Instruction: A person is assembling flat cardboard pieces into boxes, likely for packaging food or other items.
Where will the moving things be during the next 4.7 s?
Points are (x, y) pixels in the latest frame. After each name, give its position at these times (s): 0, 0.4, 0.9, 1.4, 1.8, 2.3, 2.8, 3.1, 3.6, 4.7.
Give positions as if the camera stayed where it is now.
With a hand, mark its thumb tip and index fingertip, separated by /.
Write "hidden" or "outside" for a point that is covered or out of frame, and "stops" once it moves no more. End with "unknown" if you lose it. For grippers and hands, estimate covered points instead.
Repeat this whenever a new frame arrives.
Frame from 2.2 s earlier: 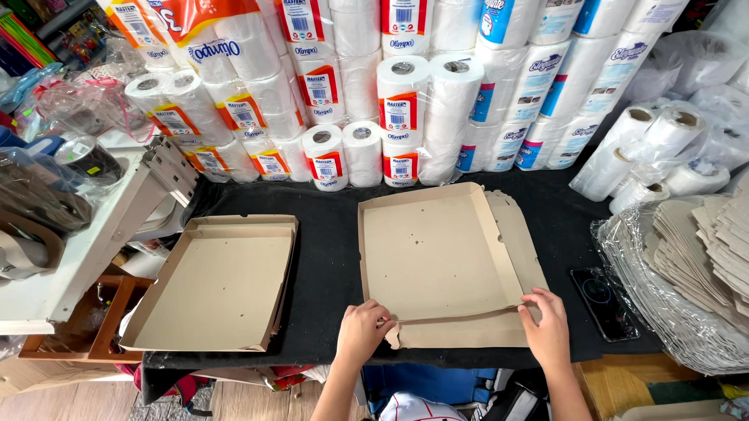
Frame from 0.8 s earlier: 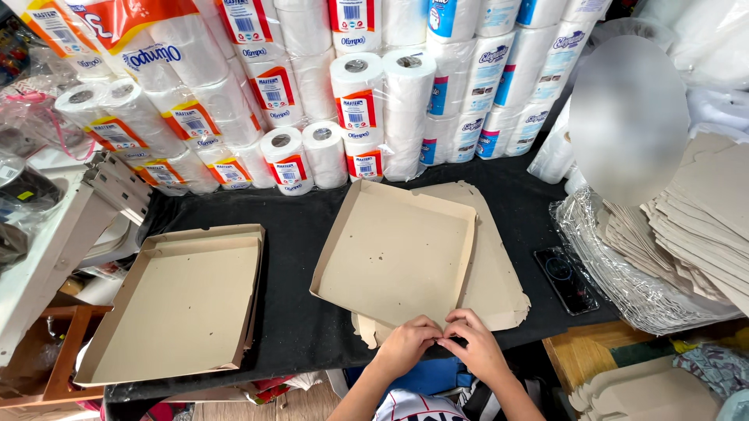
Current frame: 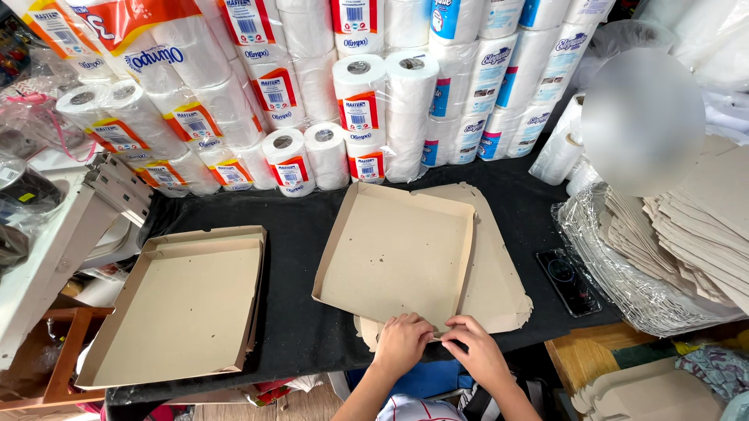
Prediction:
brown cardboard box tray: (396, 257) (394, 259) (412, 259) (412, 258) (413, 262) (397, 259) (397, 258) (395, 259) (411, 255) (414, 255)
left hand: (429, 332)/(429, 336) (415, 337)/(421, 328) (383, 329)/(385, 327) (430, 340)/(425, 340) (419, 350)/(421, 351) (429, 342)/(421, 341) (430, 337)/(424, 341) (422, 346)/(420, 337) (371, 324)/(379, 320) (356, 335)/(360, 303)
right hand: (445, 342)/(443, 345) (470, 332)/(468, 337) (504, 308)/(500, 304) (434, 337)/(427, 332) (461, 327)/(453, 323) (434, 350)/(436, 349) (436, 347)/(435, 349) (453, 342)/(453, 346) (495, 313)/(493, 315) (483, 317)/(478, 304)

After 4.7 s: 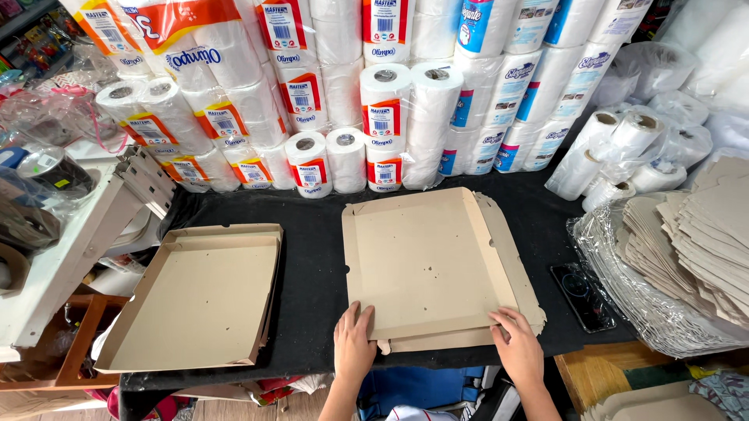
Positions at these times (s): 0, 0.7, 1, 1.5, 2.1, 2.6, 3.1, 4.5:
brown cardboard box tray: (426, 263) (430, 270) (433, 284) (453, 303) (456, 314) (442, 266) (436, 254) (444, 273)
left hand: (364, 340)/(370, 308) (346, 326)/(368, 304) (348, 321)/(362, 309) (354, 332)/(348, 304) (358, 316)/(362, 300) (363, 302)/(363, 296) (355, 309)/(350, 298) (393, 312)/(376, 285)
right hand: (493, 328)/(488, 316) (521, 345)/(511, 313) (524, 326)/(525, 303) (557, 315)/(542, 301) (549, 312)/(550, 300) (522, 309)/(537, 287) (517, 316)/(520, 308) (519, 302)/(530, 288)

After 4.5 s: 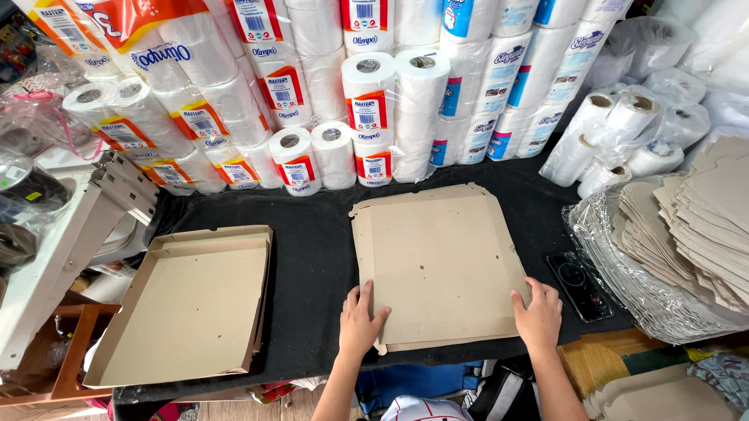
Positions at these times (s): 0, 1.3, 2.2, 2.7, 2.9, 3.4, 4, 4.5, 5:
brown cardboard box tray: (187, 308) (187, 308) (187, 308) (187, 308) (184, 307) (187, 307) (181, 312) (211, 294) (316, 258)
left hand: (387, 308)/(369, 281) (393, 306)/(374, 282) (363, 327)/(355, 310) (292, 345)/(284, 335) (247, 357)/(235, 341) (253, 362)/(246, 367) (249, 374)/(226, 367) (263, 361)/(265, 363) (345, 337)/(351, 342)
right hand: (515, 293)/(526, 278) (506, 277)/(510, 263) (415, 297)/(413, 283) (336, 319)/(333, 309) (301, 334)/(296, 324) (244, 347)/(234, 340) (241, 348)/(242, 345) (284, 363)/(288, 337) (367, 345)/(373, 327)

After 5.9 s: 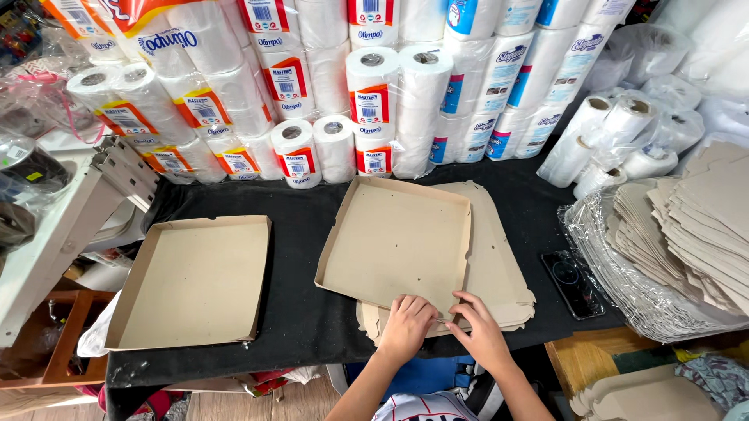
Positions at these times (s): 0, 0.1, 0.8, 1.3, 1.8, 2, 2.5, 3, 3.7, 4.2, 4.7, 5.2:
brown cardboard box tray: (398, 246) (397, 245) (397, 245) (409, 247) (415, 243) (428, 241) (424, 246) (399, 246) (388, 240) (387, 241) (389, 241) (395, 249)
left hand: (431, 315)/(433, 319) (433, 312)/(434, 316) (437, 314)/(429, 315) (391, 309)/(384, 305) (393, 307)/(385, 309) (411, 311)/(406, 312) (416, 334)/(417, 292) (424, 314)/(423, 315) (429, 301)/(426, 305) (430, 302)/(426, 305) (415, 306)/(415, 305) (432, 309)/(434, 311)
right hand: (448, 323)/(449, 317) (448, 322)/(451, 319) (449, 322)/(451, 324) (490, 307)/(488, 311) (466, 307)/(462, 286) (432, 320)/(425, 295) (440, 324)/(450, 323) (448, 316)/(445, 305) (447, 311)/(441, 305) (446, 307)/(446, 306) (482, 301)/(479, 301) (445, 314)/(438, 307)

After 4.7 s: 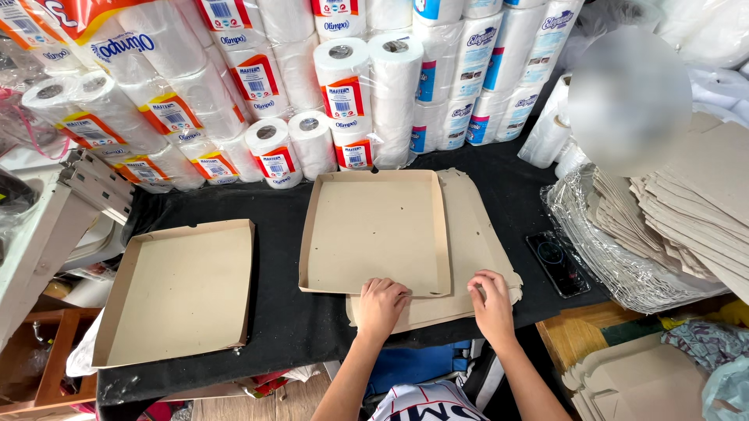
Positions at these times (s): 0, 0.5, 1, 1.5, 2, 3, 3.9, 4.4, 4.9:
brown cardboard box tray: (376, 233) (382, 241) (400, 242) (402, 246) (398, 236) (394, 239) (397, 241) (408, 235) (421, 235)
left hand: (406, 295)/(406, 295) (422, 298)/(425, 299) (393, 325)/(389, 314) (372, 329)/(374, 328) (421, 309)/(423, 310) (428, 311)/(426, 315) (405, 311)/(406, 307) (387, 310)/(384, 316) (450, 316)/(441, 315)
right hand: (471, 286)/(468, 285) (435, 302)/(428, 295) (471, 284)/(465, 283) (472, 292)/(463, 273) (436, 319)/(434, 317) (442, 321)/(439, 317) (472, 305)/(471, 310) (504, 272)/(502, 265) (449, 315)/(444, 310)

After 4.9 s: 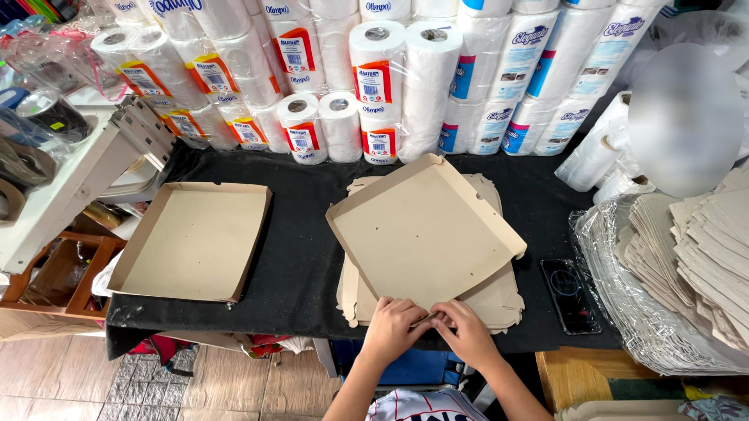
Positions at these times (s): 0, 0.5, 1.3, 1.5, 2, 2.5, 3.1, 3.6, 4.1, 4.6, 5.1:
brown cardboard box tray: (423, 234) (406, 241) (399, 240) (398, 242) (411, 242) (412, 240) (424, 274) (444, 283) (435, 245) (430, 250) (428, 232)
left hand: (433, 321)/(426, 318) (420, 332)/(421, 330) (427, 324)/(422, 327) (412, 321)/(409, 315) (352, 308)/(353, 299) (346, 292)/(354, 292) (328, 300)/(335, 296) (345, 292)/(337, 265) (333, 270)/(319, 270) (340, 267)/(327, 277) (350, 286)/(343, 289)
right hand: (432, 319)/(430, 314) (445, 307)/(451, 309) (439, 331)/(444, 336) (460, 323)/(464, 327) (499, 311)/(498, 311) (497, 308)/(502, 296) (524, 288)/(518, 278) (536, 284)/(546, 273) (547, 272)/(559, 265) (498, 305)/(501, 286) (507, 293)/(509, 279)

